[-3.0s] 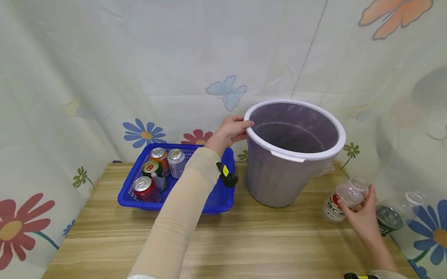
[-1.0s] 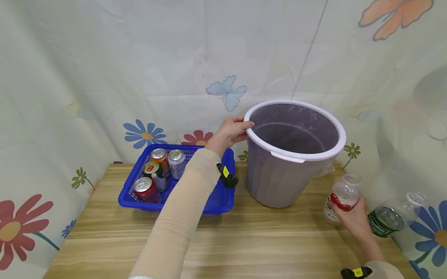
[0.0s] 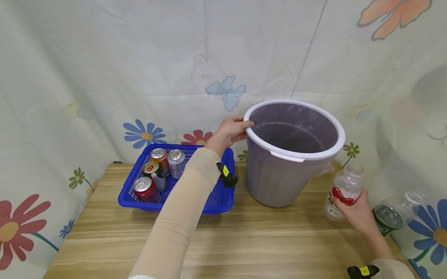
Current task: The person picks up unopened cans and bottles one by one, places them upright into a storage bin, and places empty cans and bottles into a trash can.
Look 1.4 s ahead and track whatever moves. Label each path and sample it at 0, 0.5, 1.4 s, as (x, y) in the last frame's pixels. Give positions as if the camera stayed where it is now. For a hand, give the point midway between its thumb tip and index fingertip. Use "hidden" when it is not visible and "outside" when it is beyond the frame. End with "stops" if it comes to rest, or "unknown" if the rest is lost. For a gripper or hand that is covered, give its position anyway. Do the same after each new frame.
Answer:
clear plastic bottle with red and white label: (344, 193) (345, 189) (351, 180)
right hand: (344, 189) (344, 185) (349, 178)

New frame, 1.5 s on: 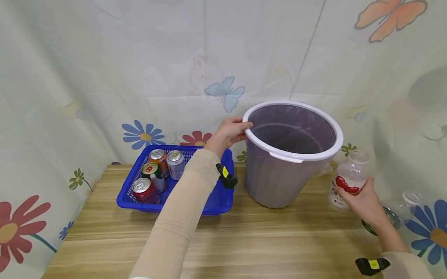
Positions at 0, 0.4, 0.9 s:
right hand: (347, 178) (350, 174) (352, 170)

